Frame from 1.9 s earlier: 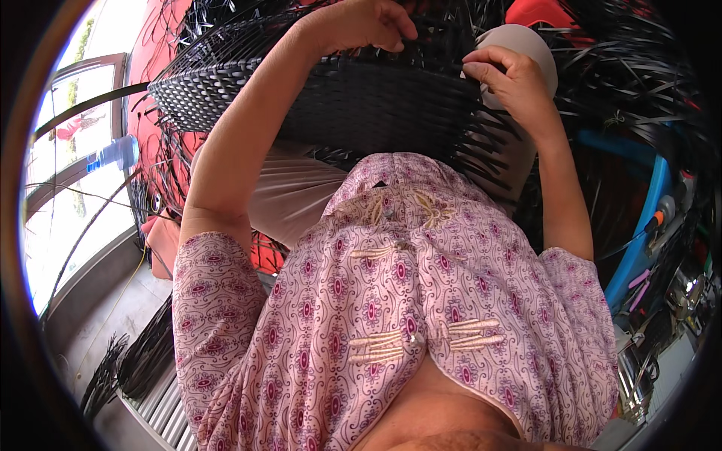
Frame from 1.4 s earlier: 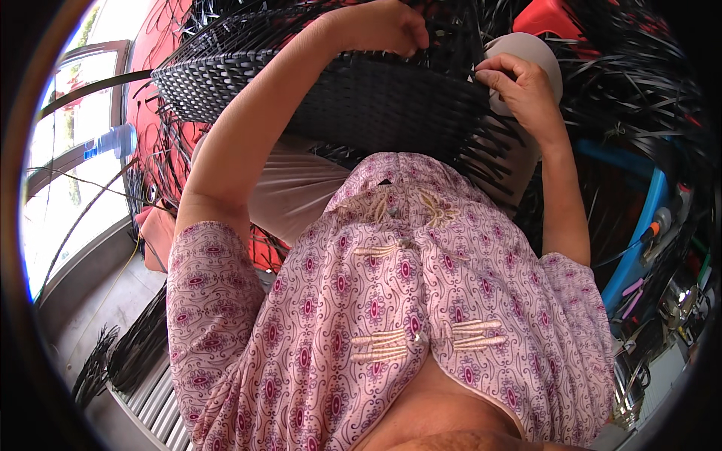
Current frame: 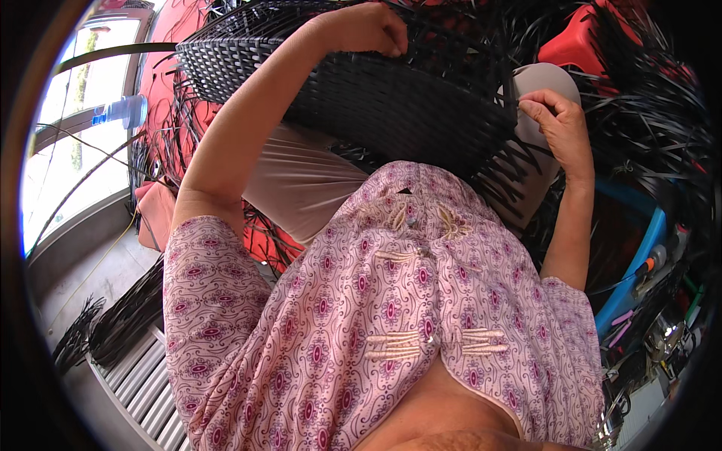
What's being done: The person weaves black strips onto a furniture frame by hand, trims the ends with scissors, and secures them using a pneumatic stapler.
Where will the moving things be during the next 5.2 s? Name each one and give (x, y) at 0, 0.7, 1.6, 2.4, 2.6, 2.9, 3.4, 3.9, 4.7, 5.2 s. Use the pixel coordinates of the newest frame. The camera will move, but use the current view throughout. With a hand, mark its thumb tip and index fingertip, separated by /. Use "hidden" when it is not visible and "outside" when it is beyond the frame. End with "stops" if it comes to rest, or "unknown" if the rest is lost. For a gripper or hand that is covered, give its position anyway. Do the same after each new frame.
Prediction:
black woven furniture frame: (372, 96) (370, 96) (365, 93) (360, 84) (356, 84) (355, 85) (354, 81) (347, 76) stops
black weaving strip: (463, 79) (462, 71) (441, 63) (427, 52) hidden hidden hidden hidden hidden hidden
left hand: (401, 56)/(406, 52) (382, 43)/(385, 40) (347, 30)/(356, 26) (322, 24)/(334, 22) (302, 17)/(313, 11) (301, 15)/(310, 8) (307, 27)/(311, 23) (314, 25)/(319, 23) (304, 22)/(309, 21) (314, 23)/(312, 9)
right hand: (525, 104)/(524, 103) (533, 110)/(532, 111) (522, 102)/(521, 103) (510, 95)/(514, 93) (481, 125)/(500, 85) (478, 116)/(495, 84) (484, 123)/(501, 84) (490, 123)/(502, 86) (498, 94)/(505, 88) (533, 100)/(537, 97)

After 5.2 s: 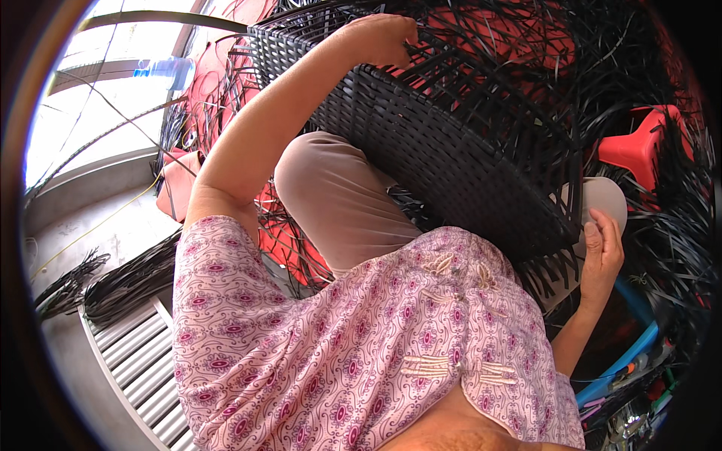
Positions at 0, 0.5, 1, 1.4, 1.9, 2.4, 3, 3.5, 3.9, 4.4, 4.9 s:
black woven furniture frame: (429, 142) (430, 144) (429, 145) (429, 143) (431, 145) (428, 144) (430, 145) (425, 142) (421, 147) (415, 139) (412, 139)
left hand: (405, 61)/(405, 43) (389, 52)/(396, 47) (372, 53)/(376, 52) (375, 43)/(370, 42) (362, 44)/(367, 40) (341, 41)/(343, 37) (345, 32)/(338, 31) (317, 29)/(311, 29) (307, 44)/(311, 39) (304, 27)/(300, 28) (309, 24)/(301, 21)
right hand: (591, 222)/(594, 215) (586, 220)/(586, 222) (589, 228)/(589, 230) (585, 219)/(585, 222) (583, 219)/(584, 224) (586, 221)/(585, 226) (583, 222)/(582, 224) (590, 229)/(584, 230) (590, 228)/(583, 230) (589, 227)/(584, 231) (585, 232)/(587, 224)

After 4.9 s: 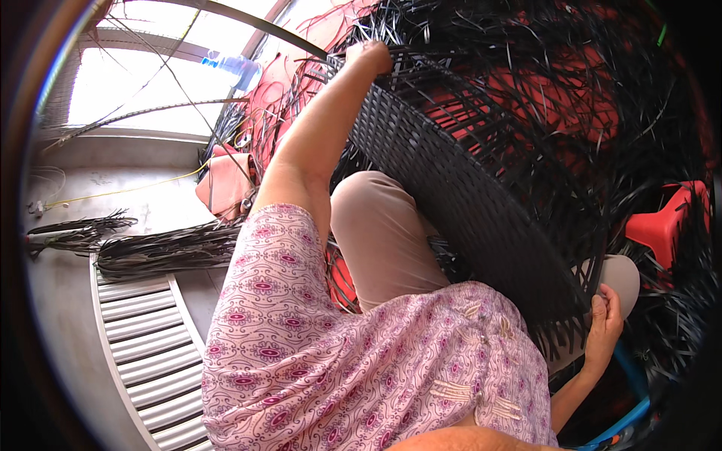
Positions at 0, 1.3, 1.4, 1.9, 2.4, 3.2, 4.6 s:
left hand: (384, 64)/(377, 58) (365, 53)/(357, 47) (364, 54)/(357, 47) (366, 48)/(365, 48) (364, 53)/(360, 47) (355, 54)/(354, 52) (357, 46)/(353, 43)

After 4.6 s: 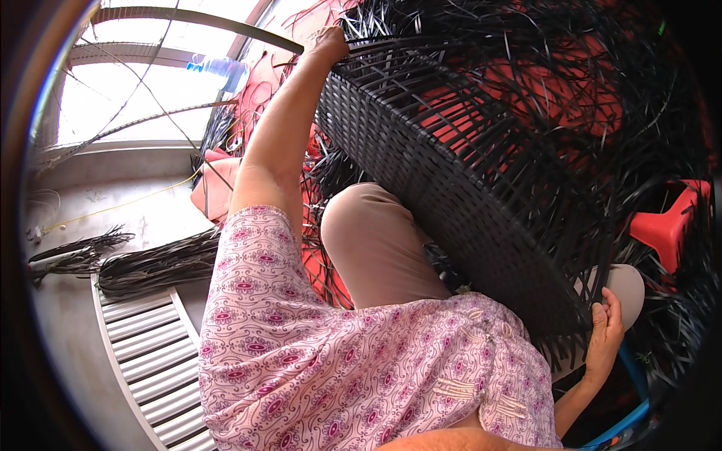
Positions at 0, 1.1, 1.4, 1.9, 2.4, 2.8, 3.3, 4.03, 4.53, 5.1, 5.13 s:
black woven furniture frame: (453, 196) (450, 196) (448, 193) (447, 187) (447, 189) (436, 183) (436, 185) (508, 171) (519, 174) (510, 188) (514, 189)
black weaving strip: hidden hidden hidden (292, 52) (277, 56) hidden hidden hidden (280, 96) stops
left hand: (342, 45)/(338, 41) (348, 47)/(343, 45) (337, 38)/(343, 37) (280, 28)/(277, 37) (251, 52)/(259, 56) (308, 57)/(312, 61) (315, 49)/(325, 55) (291, 78)/(306, 78) (249, 96)/(255, 90) (238, 105)/(249, 103) (243, 103)/(253, 101)
right hand: (601, 303)/(604, 294) (602, 301)/(606, 293) (602, 300)/(606, 292) (571, 313)/(607, 290) (564, 316)/(609, 288) (565, 316)/(606, 290) (560, 317)/(604, 291) (663, 211)/(671, 189) (671, 212)/(677, 183) (704, 237)/(705, 223) (705, 244)/(707, 230)

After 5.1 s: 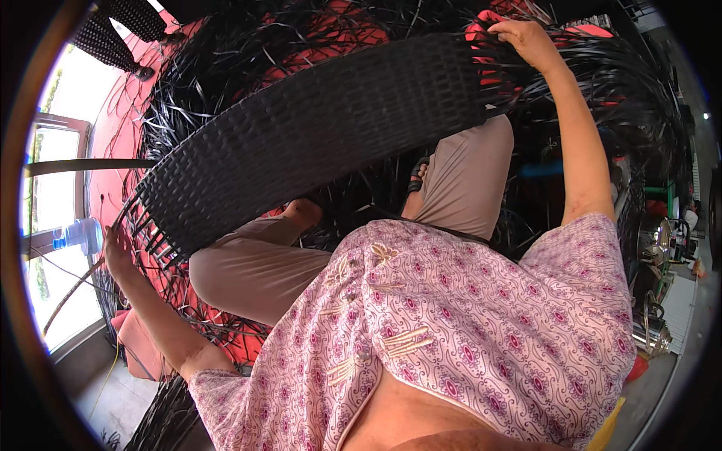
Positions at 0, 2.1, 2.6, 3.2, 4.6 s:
black woven furniture frame: (310, 130) (253, 138) (262, 111) (295, 98) (269, 163)
black weaving strip: (126, 205) hidden hidden (218, 161) (211, 148)
left hand: (105, 228)/(112, 224) (168, 217)/(172, 215) (204, 172)/(208, 172) (232, 141)/(237, 147) (174, 177)/(177, 178)
right hand: (503, 33)/(497, 25) (186, 125)/(198, 108) (197, 87)/(217, 73) (261, 18)/(292, 21) (236, 89)/(276, 69)

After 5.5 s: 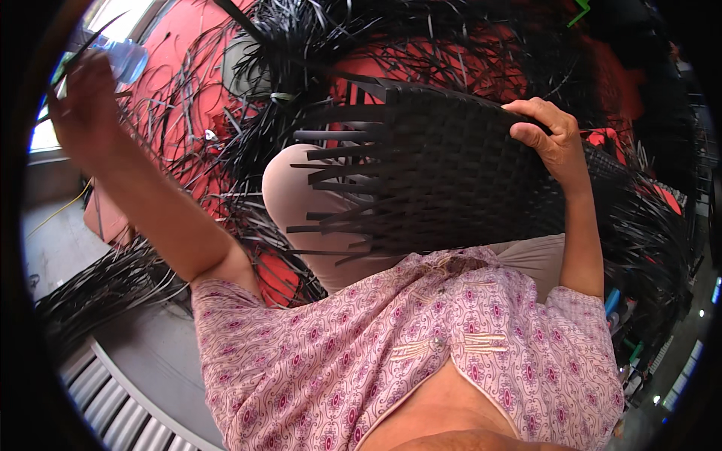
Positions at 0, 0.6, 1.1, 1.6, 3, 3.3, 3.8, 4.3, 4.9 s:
black woven furniture frame: (485, 180) (489, 197) (495, 199) (401, 176) (381, 133) (455, 98) (457, 155) (457, 163) (463, 149)
black weaving strip: (226, 51) (371, 118) (350, 112) (332, 93) (359, 83) (326, 14) (329, 66) (335, 70) (348, 71)
right hand: (513, 131)/(511, 112) (510, 163)/(511, 137) (417, 158)/(422, 98) (410, 139)/(414, 99) (377, 109)/(382, 73) (378, 23)/(385, 10) (339, 90)/(349, 66) (341, 96)/(351, 71) (388, 92)/(388, 70)

